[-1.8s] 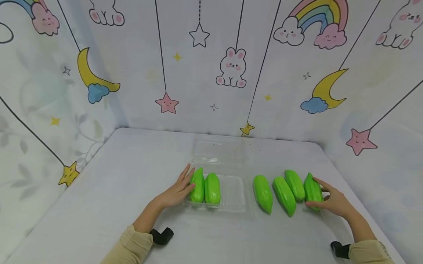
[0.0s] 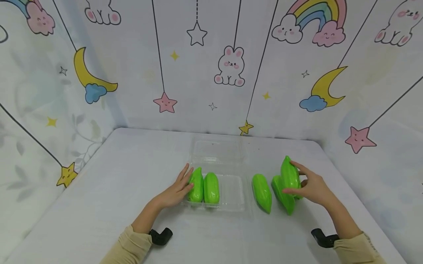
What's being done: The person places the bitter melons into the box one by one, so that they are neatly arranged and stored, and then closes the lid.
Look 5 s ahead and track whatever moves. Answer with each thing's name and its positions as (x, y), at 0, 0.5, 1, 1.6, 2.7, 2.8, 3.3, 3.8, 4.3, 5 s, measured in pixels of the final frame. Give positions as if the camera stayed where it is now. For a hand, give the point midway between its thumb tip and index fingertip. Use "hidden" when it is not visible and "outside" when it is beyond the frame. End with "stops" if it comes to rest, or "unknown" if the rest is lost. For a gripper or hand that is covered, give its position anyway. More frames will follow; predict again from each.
green bitter melon: (290, 176) (278, 175) (266, 175) (252, 176) (230, 182) (230, 181) (226, 185) stops
right hand: (290, 176) (277, 176) (266, 176) (250, 177) (228, 183) (226, 184) (223, 187) (222, 188) (222, 187) (231, 178)

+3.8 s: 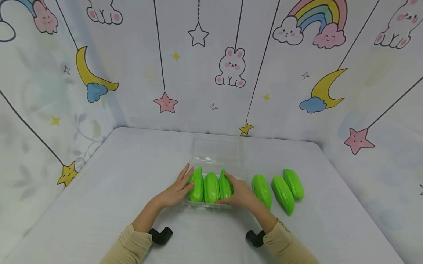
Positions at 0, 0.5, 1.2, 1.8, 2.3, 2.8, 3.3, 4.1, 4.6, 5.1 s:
right hand: (222, 188) (222, 187) (231, 178) (243, 176) (258, 177) (272, 177) (283, 178) (295, 180) (297, 182) (296, 184)

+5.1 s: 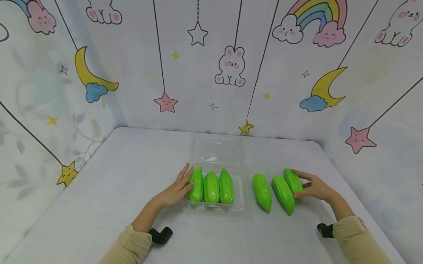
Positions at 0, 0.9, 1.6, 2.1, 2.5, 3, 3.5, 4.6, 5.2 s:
green bitter melon: (293, 183) (299, 180) (292, 175) (282, 173) (273, 172) (260, 174) (248, 179) (240, 186) (240, 186)
right hand: (296, 183) (301, 181) (294, 177) (284, 175) (274, 175) (260, 176) (248, 181) (237, 189) (236, 188)

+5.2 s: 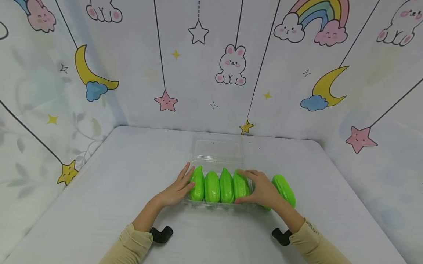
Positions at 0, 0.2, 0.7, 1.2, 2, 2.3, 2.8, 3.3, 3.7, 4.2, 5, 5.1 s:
green bitter melon: (263, 193) (263, 193) (263, 193) (263, 193) (263, 193) (263, 193) (263, 192) (263, 192) (263, 192) (266, 181) (257, 177) (254, 177)
right hand: (237, 187) (238, 186) (244, 180) (254, 180) (264, 183) (265, 184) (262, 188) (259, 191) (260, 191) (264, 181) (254, 176) (251, 177)

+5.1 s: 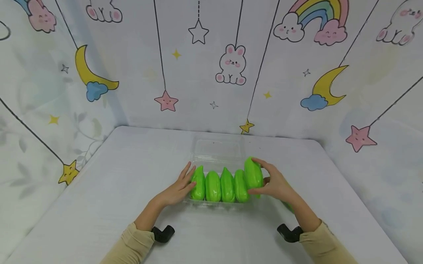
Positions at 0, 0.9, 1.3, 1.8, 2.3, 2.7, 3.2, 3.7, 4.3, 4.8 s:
green bitter melon: (254, 176) (226, 179) (220, 180) (215, 181) (213, 182) stops
right hand: (251, 176) (223, 178) (216, 178) (211, 179) (208, 180) (210, 179) (221, 172) (238, 169) (257, 172) (273, 174)

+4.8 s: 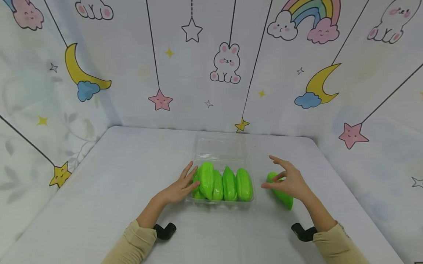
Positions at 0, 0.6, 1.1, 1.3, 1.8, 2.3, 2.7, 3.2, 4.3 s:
green bitter melon: (280, 191) (280, 191) (280, 191) (280, 191) (279, 190) (278, 191) (279, 190) (281, 185) (253, 173)
right hand: (268, 172) (279, 179) (282, 183) (282, 184) (280, 187) (279, 188) (280, 186) (282, 181) (252, 169)

